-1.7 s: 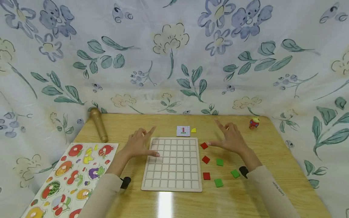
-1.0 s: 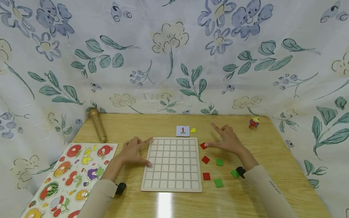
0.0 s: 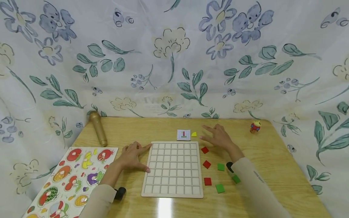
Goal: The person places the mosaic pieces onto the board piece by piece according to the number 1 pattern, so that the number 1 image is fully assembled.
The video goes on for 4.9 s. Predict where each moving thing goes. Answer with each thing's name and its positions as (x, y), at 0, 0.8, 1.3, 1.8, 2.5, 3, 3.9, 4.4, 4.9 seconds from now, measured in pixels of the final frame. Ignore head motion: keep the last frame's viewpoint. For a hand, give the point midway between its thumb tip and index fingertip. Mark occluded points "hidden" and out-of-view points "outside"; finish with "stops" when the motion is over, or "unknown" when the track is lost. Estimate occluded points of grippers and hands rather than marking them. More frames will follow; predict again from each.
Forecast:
yellow mosaic tile: (194, 134) (194, 134) (194, 134) (194, 134) (196, 135) (195, 137) (182, 144) (177, 147) (173, 148)
right hand: (198, 131) (194, 131) (192, 134) (193, 135) (195, 136) (193, 138) (180, 146) (175, 148) (171, 150)

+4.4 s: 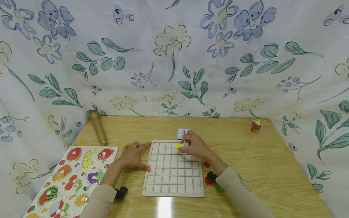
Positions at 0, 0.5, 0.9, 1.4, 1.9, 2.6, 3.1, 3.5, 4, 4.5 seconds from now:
yellow mosaic tile: (178, 146) (174, 147) (171, 148) (169, 150) stops
right hand: (176, 147) (172, 149) (169, 150) (166, 151) (166, 151) (171, 148) (179, 146) (187, 145) (198, 144) (201, 145)

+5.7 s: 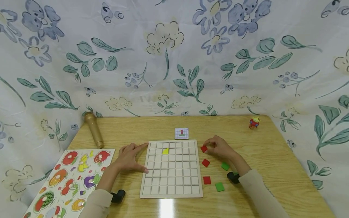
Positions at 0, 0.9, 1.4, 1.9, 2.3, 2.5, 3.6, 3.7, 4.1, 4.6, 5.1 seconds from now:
red square mosaic tile: (204, 148) (203, 147) (198, 147) (193, 148) (190, 149) (188, 149) (179, 150) (178, 149) (175, 149) stops
right hand: (201, 149) (199, 148) (193, 149) (189, 151) (186, 151) (184, 151) (175, 151) (174, 151) (172, 151) stops

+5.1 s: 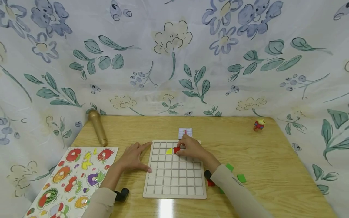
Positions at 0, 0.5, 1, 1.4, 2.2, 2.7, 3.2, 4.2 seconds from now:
right hand: (173, 152) (172, 152) (173, 150) (180, 148) (193, 151) (200, 155) (205, 162) (207, 165)

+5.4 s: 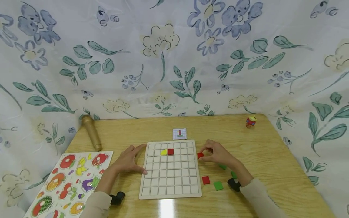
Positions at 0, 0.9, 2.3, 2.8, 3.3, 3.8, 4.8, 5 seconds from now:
red square mosaic tile: (200, 156) (188, 156) (174, 157) (170, 155) (170, 155) (171, 157) stops
right hand: (196, 156) (183, 158) (169, 159) (165, 158) (165, 157) (166, 159) (170, 155) (171, 157)

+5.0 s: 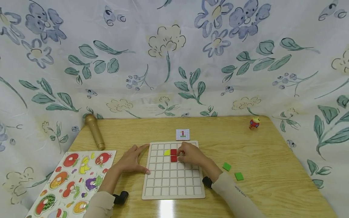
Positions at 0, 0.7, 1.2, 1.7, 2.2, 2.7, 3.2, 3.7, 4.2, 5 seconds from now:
red square mosaic tile: (210, 181) (210, 181) (210, 181) (210, 181) (210, 181) (210, 181) (211, 181) (210, 180) (209, 177) (200, 172)
right hand: (174, 158) (175, 155) (184, 154) (192, 157) (200, 164) (203, 169) (205, 180) (207, 182) (205, 179) (195, 173)

